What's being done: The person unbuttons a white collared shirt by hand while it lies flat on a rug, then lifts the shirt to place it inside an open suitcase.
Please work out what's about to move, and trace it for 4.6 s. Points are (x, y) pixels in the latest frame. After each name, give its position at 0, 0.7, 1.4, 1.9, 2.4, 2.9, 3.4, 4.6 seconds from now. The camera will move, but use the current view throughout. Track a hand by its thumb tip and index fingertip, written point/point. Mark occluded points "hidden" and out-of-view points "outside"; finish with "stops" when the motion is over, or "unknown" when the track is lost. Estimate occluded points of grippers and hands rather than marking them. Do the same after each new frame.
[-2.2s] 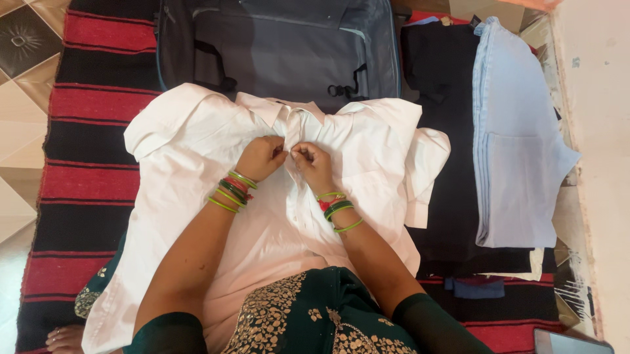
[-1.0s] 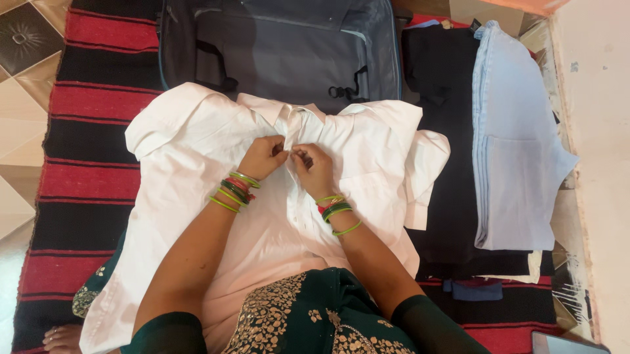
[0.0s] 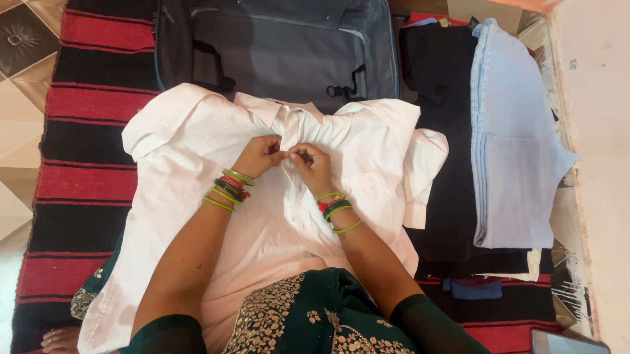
white collared shirt: (280, 216) (280, 219) (288, 244) (287, 241) (286, 239) (283, 236) (282, 235) (284, 228)
left hand: (286, 154)/(276, 157) (286, 168)/(281, 163) (299, 234)/(297, 216) (296, 193)/(294, 189) (299, 153)/(302, 144) (299, 151)/(301, 146) (295, 151)/(301, 147) (188, 122)/(190, 101)
right hand: (292, 155)/(291, 153) (300, 153)/(299, 147) (300, 189)/(299, 177) (307, 158)/(302, 138) (313, 156)/(309, 145) (298, 160)/(309, 147) (302, 153)/(310, 147) (388, 133)/(394, 128)

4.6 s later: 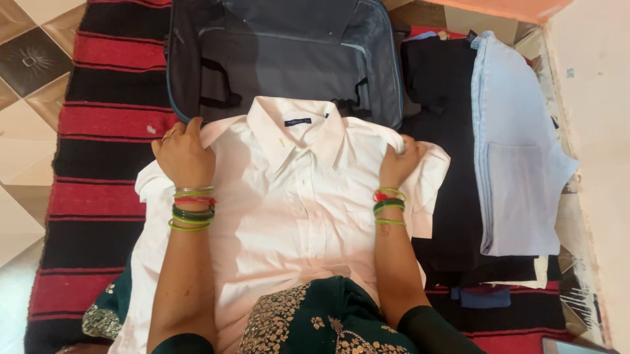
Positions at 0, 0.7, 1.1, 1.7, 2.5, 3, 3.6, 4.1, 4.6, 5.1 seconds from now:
white collared shirt: (290, 241) (295, 179) (290, 188) stops
left hand: (196, 140)/(198, 121) (267, 89)/(249, 34) (307, 251)/(305, 239) (312, 274)/(319, 266) (304, 237)/(311, 232) (296, 185)/(294, 179) (300, 187)/(300, 184) (303, 190)/(302, 190) stops
right hand: (390, 144)/(397, 139) (403, 99)/(415, 74) (332, 203)/(334, 186) (307, 209)/(311, 185) (312, 195)/(314, 179) (311, 194)/(312, 188) (309, 192)/(312, 189) (311, 191)/(311, 184) (312, 192)/(310, 187) (306, 195)/(310, 192)

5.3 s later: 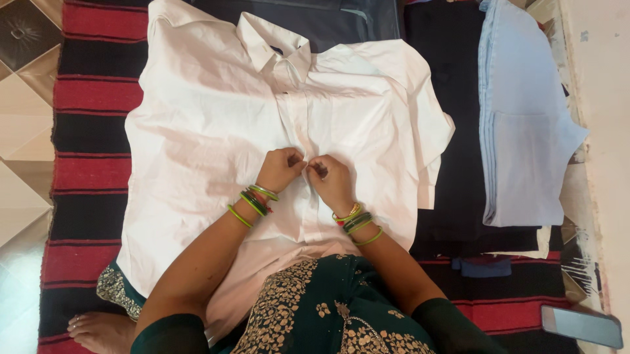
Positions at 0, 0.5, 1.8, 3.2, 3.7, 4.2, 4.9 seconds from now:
white collared shirt: (286, 161) (285, 165) (285, 166) (283, 168) (287, 166) (286, 194) (287, 212)
left hand: (302, 163)/(300, 164) (304, 165)/(299, 162) (297, 175)/(292, 168) (302, 165)/(302, 160) (299, 162)/(299, 161) (295, 220)/(295, 220) (279, 273)/(282, 274)
right hand: (309, 169)/(311, 166) (309, 169)/(310, 165) (312, 169)/(309, 161) (310, 163)/(318, 152) (312, 160)/(321, 155) (332, 192)/(330, 177) (376, 269)/(370, 264)

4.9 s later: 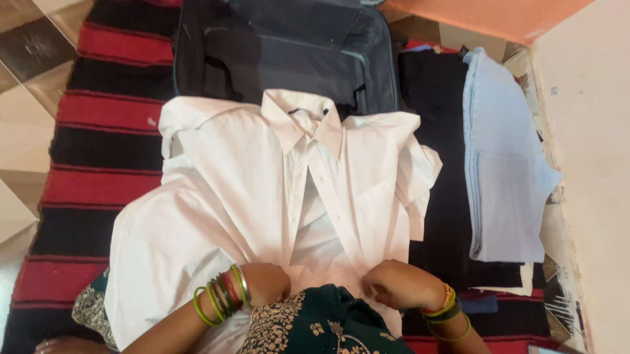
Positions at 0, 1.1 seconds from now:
white collared shirt: (287, 236) (320, 210)
left hand: (278, 298)/(280, 300) (343, 195)/(353, 184)
right hand: (374, 295)/(368, 290) (358, 193)/(362, 189)

